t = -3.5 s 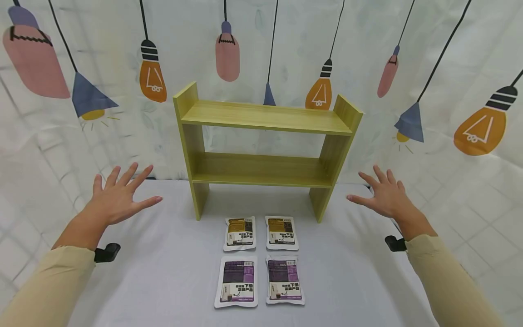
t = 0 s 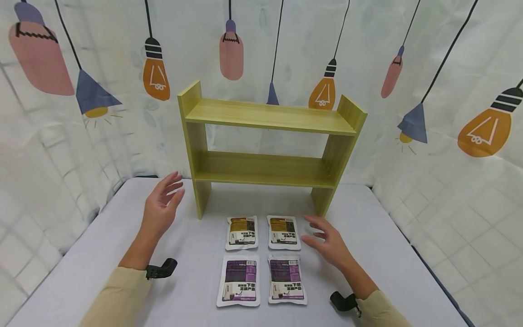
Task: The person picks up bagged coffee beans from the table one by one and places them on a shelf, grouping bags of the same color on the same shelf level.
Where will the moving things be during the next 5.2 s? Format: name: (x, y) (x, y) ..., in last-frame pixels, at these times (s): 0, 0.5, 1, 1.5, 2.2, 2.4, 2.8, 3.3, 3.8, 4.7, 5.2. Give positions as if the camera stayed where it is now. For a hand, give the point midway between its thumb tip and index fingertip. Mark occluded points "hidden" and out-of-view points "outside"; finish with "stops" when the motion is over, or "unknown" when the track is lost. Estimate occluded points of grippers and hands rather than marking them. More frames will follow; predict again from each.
left hand: (170, 181) (173, 170) (175, 159) (177, 152) (181, 149) stops
right hand: (296, 229) (287, 229) (283, 227) (281, 228) (278, 231) (278, 231) (276, 231) (275, 231) stops

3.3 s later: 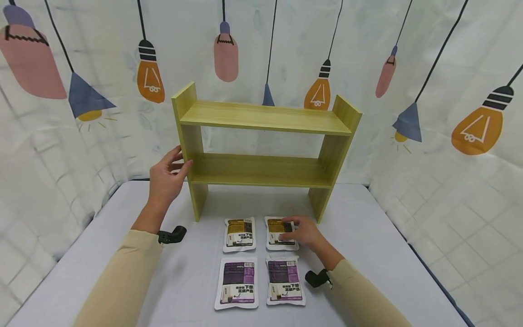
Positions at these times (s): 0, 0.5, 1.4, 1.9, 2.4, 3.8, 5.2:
yellow and white coffee bag: (282, 233) (282, 233) (281, 234) (280, 233) (280, 232) (281, 229) (285, 221)
right hand: (272, 232) (271, 233) (269, 233) (269, 232) (268, 232) (271, 227) (277, 219)

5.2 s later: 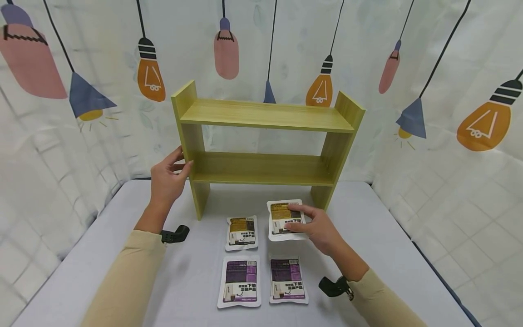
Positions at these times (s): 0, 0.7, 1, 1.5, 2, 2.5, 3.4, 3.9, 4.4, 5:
yellow and white coffee bag: (287, 220) (289, 213) (291, 208) (293, 201) (294, 195) (295, 186) (299, 165) (301, 153) (305, 145) (304, 137)
right hand: (279, 218) (283, 211) (286, 205) (288, 199) (289, 192) (289, 183) (293, 161) (297, 149) (300, 140) (300, 132)

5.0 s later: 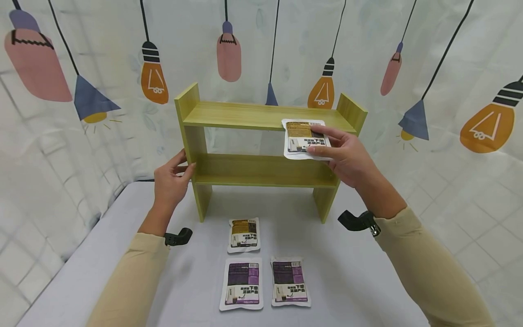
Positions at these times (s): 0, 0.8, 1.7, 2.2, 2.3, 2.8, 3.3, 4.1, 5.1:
yellow and white coffee bag: (306, 139) (305, 137) (305, 128) (305, 125) (305, 124) (303, 121) (303, 119) (302, 116) (301, 114)
right hand: (303, 134) (301, 137) (303, 128) (302, 123) (302, 122) (301, 122) stops

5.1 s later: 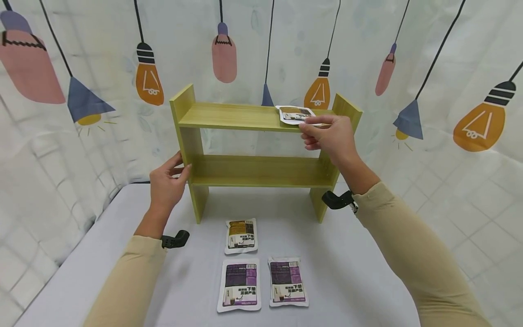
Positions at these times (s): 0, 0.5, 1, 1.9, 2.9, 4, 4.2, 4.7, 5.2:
right hand: (294, 123) (296, 124) (302, 129) (295, 162) (278, 198) (257, 221) (253, 223) (247, 226) (242, 228)

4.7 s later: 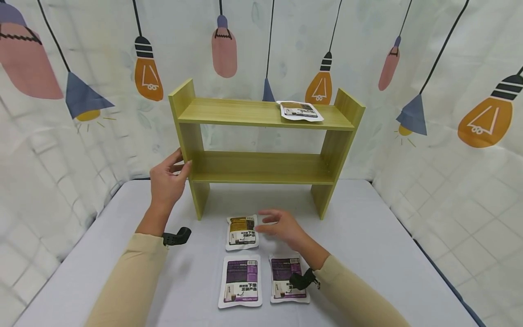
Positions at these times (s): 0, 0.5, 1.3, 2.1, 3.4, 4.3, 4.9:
right hand: (248, 223) (243, 225) (234, 226) (230, 230) (227, 229) stops

